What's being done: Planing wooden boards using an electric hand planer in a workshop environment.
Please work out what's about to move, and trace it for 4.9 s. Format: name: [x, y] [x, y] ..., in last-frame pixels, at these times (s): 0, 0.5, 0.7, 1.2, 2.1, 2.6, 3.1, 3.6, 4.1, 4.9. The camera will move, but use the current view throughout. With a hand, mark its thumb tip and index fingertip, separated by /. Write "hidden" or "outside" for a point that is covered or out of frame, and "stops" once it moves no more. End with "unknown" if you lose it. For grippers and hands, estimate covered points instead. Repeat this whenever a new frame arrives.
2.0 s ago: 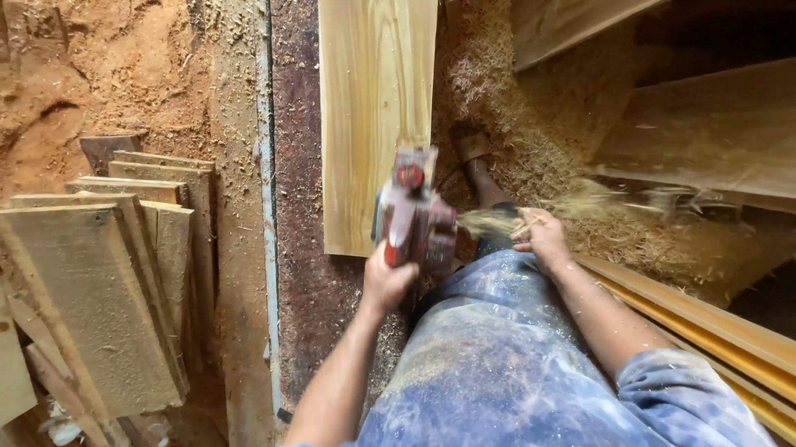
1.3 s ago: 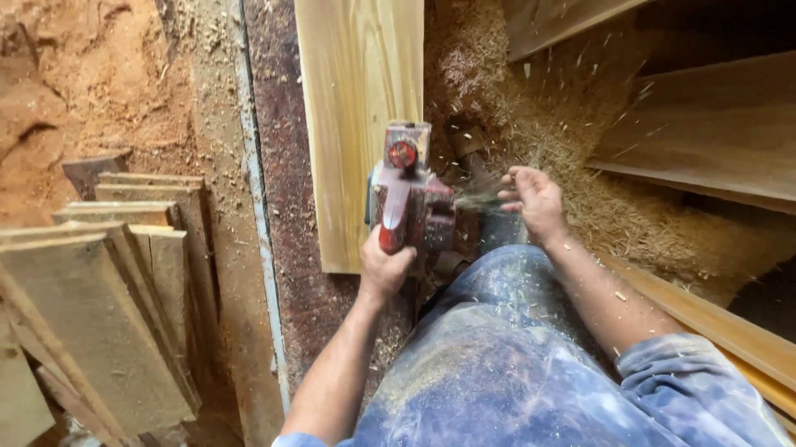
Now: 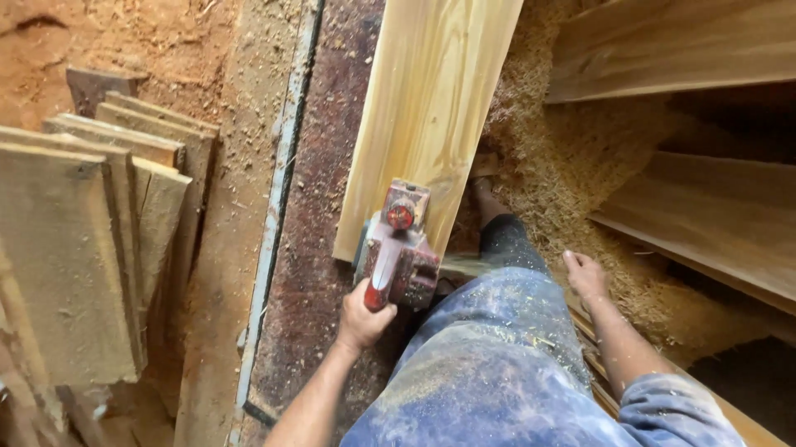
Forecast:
red electric hand planer: [396, 252] [455, 16] outside [402, 273] [476, 4] [412, 285] [462, 117] [412, 78] [312, 299] [313, 296]
pale wooden board with a knot: [429, 99] [429, 99] [429, 99] [429, 99] [429, 99] [429, 99] [429, 99] [429, 99] [418, 123] [382, 175]
left hand: [392, 309]/[383, 299] [459, 57]/[452, 50] [480, 19]/[479, 4] [401, 326]/[393, 316] [481, 45]/[479, 33] [416, 335]/[410, 321] [466, 162]/[458, 154] [410, 123]/[407, 117] [319, 348]/[314, 342] [316, 353]/[314, 346]
right hand: [561, 253]/[566, 259] [579, 247]/[579, 256] [586, 245]/[583, 250] [561, 262]/[563, 265] [582, 263]/[583, 270] [556, 270]/[554, 272] [570, 260]/[572, 263] [546, 216]/[545, 217] [417, 264]/[427, 251] [384, 344]/[403, 297]

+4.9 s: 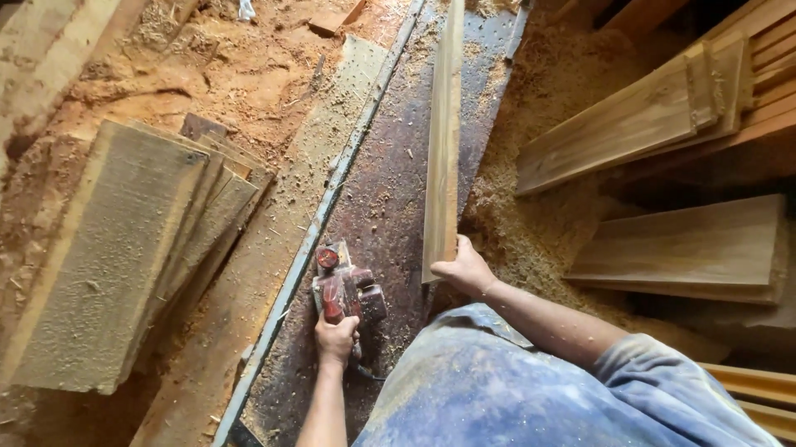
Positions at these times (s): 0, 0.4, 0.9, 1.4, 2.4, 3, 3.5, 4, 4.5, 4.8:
red electric hand planer: [342, 292] [344, 288] [350, 294] [343, 288] [335, 297] [335, 297] [342, 302] [357, 281] [429, 267] [448, 212]
pale wooden board with a knot: [444, 137] [474, 148] [521, 112] [470, 154] [502, 157] [457, 157] [452, 169] [458, 146] stops
left hand: [353, 318]/[350, 313] [357, 317]/[350, 314] [358, 318]/[351, 316] [351, 301]/[317, 293] [464, 134]/[463, 142] [419, 184]/[409, 194] [348, 313]/[331, 317] [373, 301]/[365, 298] [437, 294]/[427, 286] [457, 228]/[447, 224]
right hand: [434, 264]/[444, 242] [527, 241]/[511, 222] [630, 134]/[589, 128] [498, 259]/[502, 250] [577, 136]/[587, 141] [483, 219]/[480, 233] [485, 236]/[479, 255] [478, 217]/[472, 235] [541, 280]/[545, 289] [555, 310]/[563, 322]

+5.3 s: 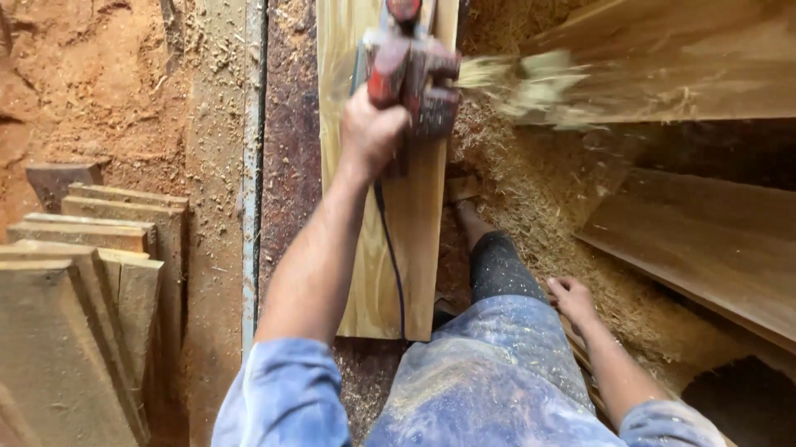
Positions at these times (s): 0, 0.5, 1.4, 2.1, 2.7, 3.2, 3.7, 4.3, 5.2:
red electric hand planer: [404, 72] [414, 209] [426, 153] [380, 247] [372, 262] [389, 10] [392, 192] [390, 299] [414, 48]
left hand: [407, 113]/[399, 103] [423, 277]/[414, 249] [433, 208]/[422, 195] [354, 283]/[371, 303] [344, 303]/[360, 317] outside/[382, 35] [363, 228]/[383, 249] [370, 350]/[384, 356] [387, 48]/[414, 79]
right hand: [546, 277]/[553, 279] [549, 292]/[555, 294] [545, 287]/[548, 290] [555, 291]/[563, 291] [547, 288]/[554, 287] [560, 271]/[562, 273] [557, 282]/[562, 282] [537, 302]/[546, 300] [563, 283]/[564, 285]

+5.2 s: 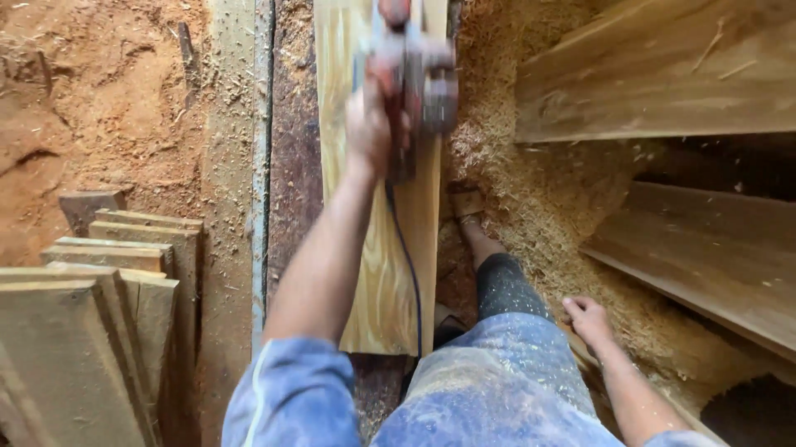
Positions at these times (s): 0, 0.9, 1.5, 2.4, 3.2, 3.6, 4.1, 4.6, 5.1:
red electric hand planer: [403, 77] [407, 336] [426, 94] [342, 362] [325, 292] [316, 200] [346, 22] [344, 286] [357, 355]
pale wooden board with a knot: [388, 168] [388, 168] [388, 168] [395, 187] [403, 183] [399, 161] [400, 154] [399, 169] [397, 181]
left hand: [372, 80]/[400, 106] [393, 370]/[406, 373] [401, 92]/[419, 128] [329, 400]/[349, 406] [307, 327]/[327, 338] [297, 229]/[320, 250] [336, 27]/[321, 6] [326, 318]/[346, 334] [341, 397]/[360, 398]
right hand: [563, 297]/[565, 298] [386, 298]/[402, 287] [534, 220]/[536, 218] [425, 236]/[438, 227] [425, 237]/[436, 232] [418, 242]/[432, 238] [428, 247]/[438, 243] [419, 240]/[435, 239] [418, 237]/[434, 233]

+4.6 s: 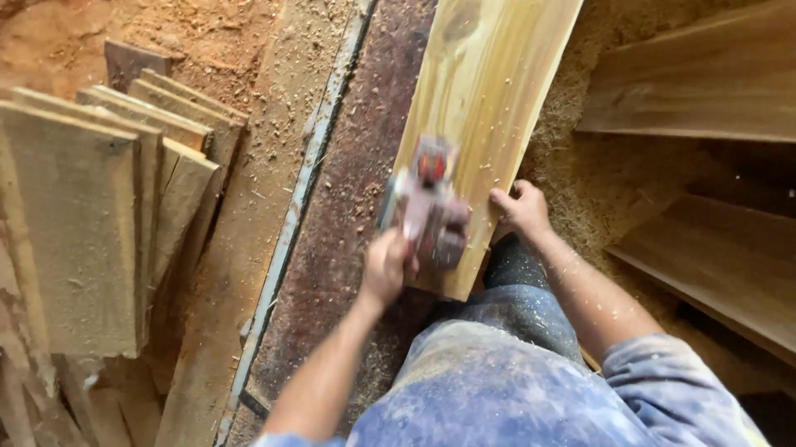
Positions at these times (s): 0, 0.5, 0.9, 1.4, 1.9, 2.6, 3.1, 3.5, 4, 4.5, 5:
red electric hand planer: [423, 209] [404, 285] [446, 169] outside [460, 189] [444, 252] [543, 18] outside [440, 324] [497, 203] outside
pale wooden board with a knot: [483, 118] [473, 131] [478, 120] [485, 109] [472, 112] [467, 125] [460, 124] stops
left hand: [400, 235]/[409, 258] [382, 320]/[393, 328] [424, 189]/[427, 214] outside [435, 210]/[442, 236] [421, 279]/[426, 293] [523, 21]/[505, 12] outside/[558, 20] [420, 360]/[425, 366] [468, 222]/[468, 247] outside
right hand: [489, 191]/[501, 196] [489, 188]/[501, 190] [487, 192]/[500, 197] [495, 196]/[499, 192] [495, 210]/[501, 203] [495, 211]/[500, 205] [490, 222]/[493, 215] [494, 226]/[493, 228] [527, 263]/[515, 271] [531, 262]/[518, 267] [533, 239]/[520, 243]

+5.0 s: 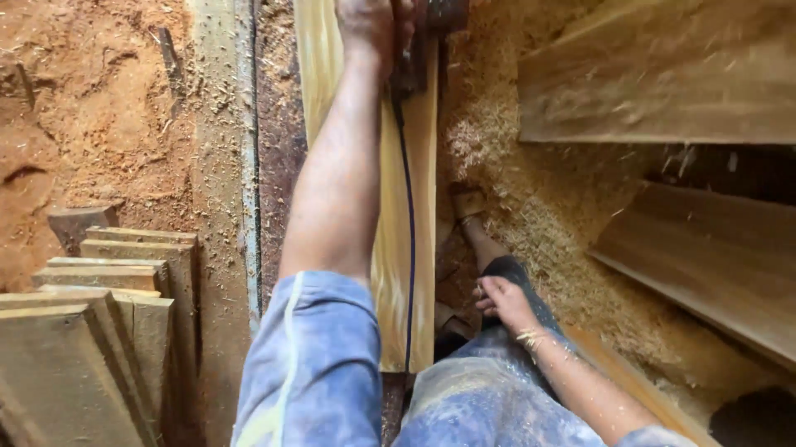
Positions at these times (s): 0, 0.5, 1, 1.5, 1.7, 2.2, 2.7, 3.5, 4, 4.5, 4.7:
red electric hand planer: [417, 22] [272, 341] [291, 434] [290, 445] [293, 442] [289, 436] [291, 436] outside outside outside outside
pale wooden board with a knot: [392, 180] [392, 180] [355, 215] [306, 215] [300, 218] [297, 227] [342, 213] [357, 225] [347, 200] [343, 178] [331, 178]
left hand: outside/[396, 8] [240, 366]/[278, 384] outside/[299, 444] outside outside outside outside/[299, 444] outside outside outside outside
right hand: [485, 280]/[477, 283] [444, 310]/[433, 319] [404, 400]/[391, 402] outside outside outside [344, 437]/[360, 392] [361, 392]/[371, 342] [368, 359]/[372, 321] [385, 343]/[363, 335] [377, 372]/[368, 373]

